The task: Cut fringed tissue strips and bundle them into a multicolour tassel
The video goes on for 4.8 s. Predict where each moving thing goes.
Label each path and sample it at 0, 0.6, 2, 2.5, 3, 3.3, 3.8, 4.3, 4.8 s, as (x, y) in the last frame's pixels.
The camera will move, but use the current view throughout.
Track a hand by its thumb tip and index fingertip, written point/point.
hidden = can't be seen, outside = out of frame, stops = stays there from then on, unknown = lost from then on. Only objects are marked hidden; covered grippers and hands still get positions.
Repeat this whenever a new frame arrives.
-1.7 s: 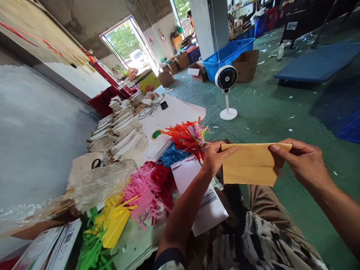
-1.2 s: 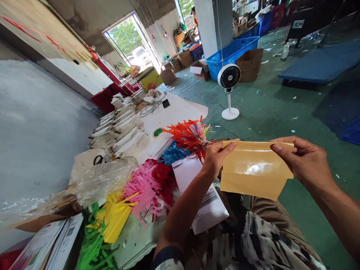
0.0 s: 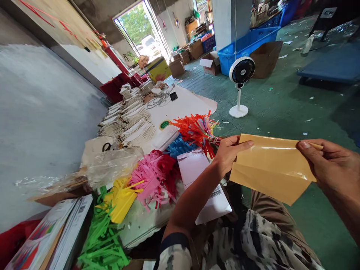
tan glossy backing sheet: (271, 167) (260, 172) (200, 184) (149, 211) (189, 198) (188, 197) (185, 195) stops
left hand: (260, 144)/(254, 143) (256, 145)/(249, 157) (190, 153)/(202, 152) (149, 174)/(154, 179) (183, 171)/(184, 175) (183, 171)/(184, 174) (182, 171)/(182, 175) (182, 171)/(183, 175) (179, 171)/(181, 176)
right hand: (295, 144)/(295, 145) (255, 144)/(253, 139) unknown

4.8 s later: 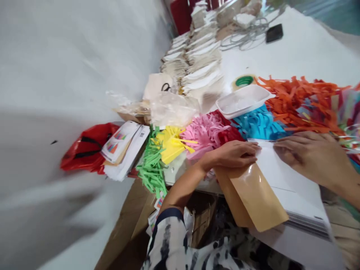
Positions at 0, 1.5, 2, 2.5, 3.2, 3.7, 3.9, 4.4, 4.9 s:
tan glossy backing sheet: (249, 194) (204, 105) (235, 131) outside outside outside outside outside outside
left hand: (253, 159)/(250, 164) (195, 118)/(189, 112) (225, 152)/(215, 142) outside unknown

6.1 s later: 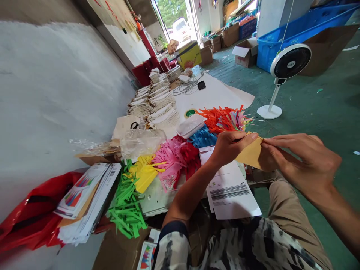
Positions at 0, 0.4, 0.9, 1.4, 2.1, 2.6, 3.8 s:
tan glossy backing sheet: (256, 154) (257, 156) (252, 154) (239, 158) (180, 180) (178, 173) (180, 180)
left hand: (262, 134)/(239, 148) (259, 134)/(239, 149) (262, 149)/(251, 148) unknown
right hand: (268, 148)/(267, 143) (263, 146)/(266, 135) (262, 146)/(263, 143) (239, 140)/(243, 138) (178, 158)/(181, 150) (188, 158)/(186, 151) unknown

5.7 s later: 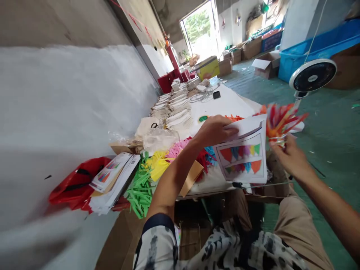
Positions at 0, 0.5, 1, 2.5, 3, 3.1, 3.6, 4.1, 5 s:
white printed packaging envelope: (243, 152) (243, 158) (278, 180) outside outside outside outside outside outside
multicolour tassel bundle: (280, 127) (267, 139) (257, 149) stops
left hand: (236, 131)/(226, 138) (238, 126)/(232, 141) (260, 180)/(258, 171) outside outside outside outside/(355, 189) outside/(352, 201) (338, 245)/(342, 240)
right hand: (265, 144)/(269, 139) (265, 151)/(265, 136) (293, 177)/(300, 155) unknown

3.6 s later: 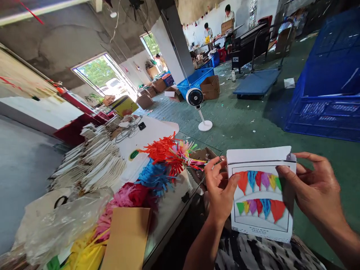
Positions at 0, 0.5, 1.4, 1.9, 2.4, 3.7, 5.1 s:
white printed packaging envelope: (261, 194) (261, 199) (265, 226) (263, 228) (262, 228) (256, 225) (255, 229)
left hand: (237, 175)/(217, 158) (235, 181)/(221, 166) (231, 197)/(231, 192) (230, 193)/(216, 174) (229, 192)/(228, 184) (239, 184)/(243, 180) (232, 198)/(241, 194)
right hand: (278, 170)/(291, 153) (278, 173)/(290, 161) (286, 199)/(285, 197) (280, 197)/(280, 173) (272, 190)/(270, 183) unknown

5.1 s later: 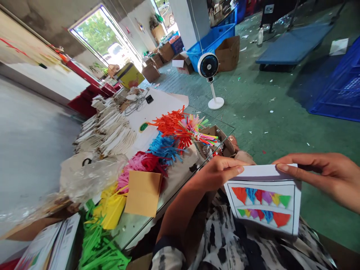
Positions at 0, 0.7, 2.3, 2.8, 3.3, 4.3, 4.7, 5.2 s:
white printed packaging envelope: (264, 200) (262, 195) (188, 145) (185, 157) (185, 157) (184, 151) (178, 151) (184, 146)
multicolour tassel bundle: (197, 133) (197, 133) (197, 133) (197, 133) (197, 133) (207, 127) (205, 151) (216, 160)
left hand: (247, 170)/(256, 168) (239, 161)/(248, 148) (198, 141)/(188, 123) (149, 181)/(138, 173) (158, 181)/(148, 172) (197, 161)/(196, 159) (196, 156)/(195, 156) (205, 161)/(205, 157)
right hand: (281, 172)/(271, 168) (265, 162)/(262, 164) (200, 149)/(201, 143) unknown

